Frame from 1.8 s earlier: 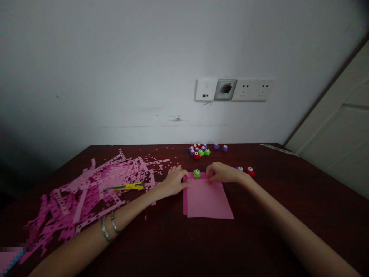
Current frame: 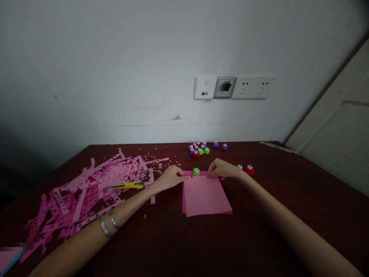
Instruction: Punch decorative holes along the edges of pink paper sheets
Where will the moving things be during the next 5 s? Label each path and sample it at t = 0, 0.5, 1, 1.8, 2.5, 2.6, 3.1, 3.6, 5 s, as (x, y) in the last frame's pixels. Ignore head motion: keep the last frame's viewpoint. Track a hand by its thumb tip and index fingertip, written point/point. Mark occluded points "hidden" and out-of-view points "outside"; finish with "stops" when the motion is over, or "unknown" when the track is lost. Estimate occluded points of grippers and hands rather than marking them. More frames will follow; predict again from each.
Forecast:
green craft punch: (197, 172) (197, 172) (197, 172) (197, 172) (196, 172) (196, 173) (196, 172) (196, 172) (226, 159)
left hand: (187, 177)/(183, 182) (184, 175)/(183, 180) (184, 172)/(183, 176) (193, 162)/(186, 169) (201, 170)/(191, 174) (201, 170)/(191, 174) (201, 170)/(190, 173) (207, 209)/(205, 189) (206, 209)/(204, 191)
right hand: (208, 176)/(209, 178) (207, 174)/(209, 177) (207, 171)/(208, 173) (198, 167)/(209, 174) (197, 173)/(202, 176) (198, 172)/(202, 175) (198, 172)/(203, 176) (199, 171)/(199, 168) (227, 161)/(226, 159)

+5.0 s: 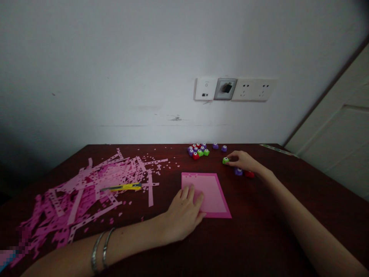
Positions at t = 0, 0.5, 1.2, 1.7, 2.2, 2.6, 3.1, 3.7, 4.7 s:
purple craft punch: (191, 153) (191, 153) (191, 153) (191, 152) (192, 149) (197, 157) (201, 157) (199, 155) (200, 164)
left hand: (205, 213)/(203, 194) (207, 213)/(204, 190) (191, 155)/(189, 154) (191, 155)/(189, 154) (191, 153)/(188, 151) (194, 161)/(193, 158) (198, 161)/(202, 160) (197, 157)/(196, 155) (197, 169)/(195, 166)
right hand: (226, 163)/(226, 161) (218, 158)/(221, 159) (206, 163)/(211, 169) (206, 163)/(211, 169) (205, 161)/(206, 164) (203, 162)/(200, 157) (204, 162)/(199, 156) (200, 160)/(197, 156) (203, 169)/(200, 164)

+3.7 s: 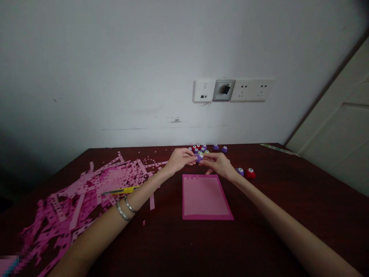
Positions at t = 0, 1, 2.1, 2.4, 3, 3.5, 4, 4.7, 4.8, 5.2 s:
light pink paper sheet: (205, 195) (205, 195) (204, 201) (204, 201) (205, 203) (204, 201) (203, 199) (200, 199) stops
purple craft punch: (199, 157) (201, 166) (199, 175) stops
left hand: (198, 159)/(196, 156) (198, 170)/(196, 168) (192, 192)/(189, 182) (192, 192)/(189, 182) (189, 187)/(190, 185) (187, 182)/(182, 187) (188, 181)/(181, 185) (186, 179)/(180, 183) stops
right hand: (201, 162)/(198, 157) (203, 171)/(200, 166) (202, 177)/(200, 174) (204, 178)/(202, 171) (213, 185)/(210, 182) (211, 182)/(213, 184) (210, 180)/(211, 182) stops

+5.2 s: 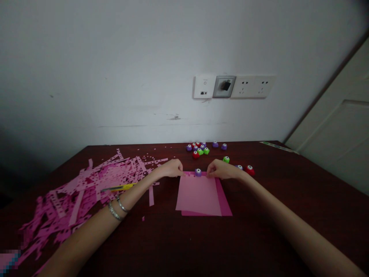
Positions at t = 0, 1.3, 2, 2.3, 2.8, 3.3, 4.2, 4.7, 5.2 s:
left hand: (185, 175)/(180, 177) (184, 172)/(179, 175) (189, 173)/(182, 174) (196, 191)/(186, 183) (195, 190)/(185, 183) (197, 172)/(186, 177) (200, 175)/(195, 177) (198, 175)/(195, 175) (202, 172)/(196, 174)
right hand: (209, 176)/(209, 179) (203, 175)/(197, 172) (203, 176)/(197, 172) (202, 175)/(197, 172) (203, 175)/(198, 172) (205, 167)/(206, 166) (199, 171)/(207, 177) (198, 173)/(207, 177) (203, 171)/(210, 173)

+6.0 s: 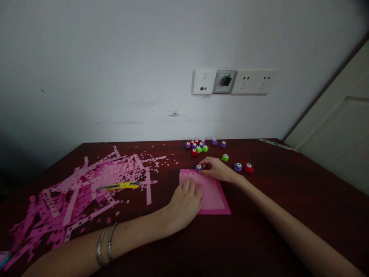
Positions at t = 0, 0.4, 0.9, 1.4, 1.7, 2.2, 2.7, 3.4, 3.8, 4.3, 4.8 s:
purple craft punch: (199, 168) (213, 160) (217, 160) stops
red craft punch: (194, 152) (194, 152) (194, 152) (194, 152) (194, 152) (194, 152) (194, 151) (193, 157) (194, 157) (198, 157) (200, 159)
left hand: (201, 198)/(201, 185) (201, 198)/(201, 185) (201, 198)/(201, 185) (201, 198)/(201, 185) (203, 196)/(200, 183) (195, 156)/(190, 153) (194, 154)/(192, 154) (192, 160)/(189, 159) (195, 161)/(195, 159) (195, 159)/(198, 162) (198, 161)/(200, 159)
right hand: (201, 171)/(199, 168) (213, 162)/(214, 161) (218, 161)/(219, 157) (205, 165)/(209, 170) (207, 165)/(211, 169) (207, 164)/(212, 168) (207, 163)/(211, 168) (205, 162)/(201, 158) (199, 162)/(194, 156) (200, 161)/(199, 154) (202, 163)/(200, 160)

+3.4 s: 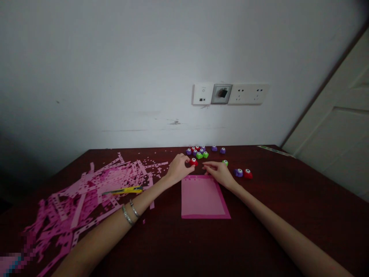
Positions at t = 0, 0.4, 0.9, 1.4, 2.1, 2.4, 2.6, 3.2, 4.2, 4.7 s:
light pink paper sheet: (202, 195) (202, 195) (202, 195) (202, 195) (202, 195) (202, 195) (208, 194) (209, 199) (205, 201) (204, 198)
red craft punch: (194, 162) (195, 162) (199, 163) (200, 165) (202, 169) (205, 169) (204, 171) (201, 175) stops
left hand: (193, 165)/(190, 164) (196, 166)/(196, 164) (196, 165)/(199, 167) (199, 167)/(201, 164) (200, 172)/(201, 168) (199, 183)/(198, 183) (206, 207)/(205, 199) (208, 212)/(206, 208) (189, 186)/(186, 184) (187, 184)/(184, 187)
right hand: (205, 167)/(202, 164) (200, 168)/(195, 161) (201, 166)/(200, 160) (203, 168)/(201, 165) (204, 174)/(201, 172) (206, 172)/(205, 171) (205, 174)/(204, 173) (205, 178)/(201, 175) (213, 184)/(214, 184) (211, 180)/(212, 182)

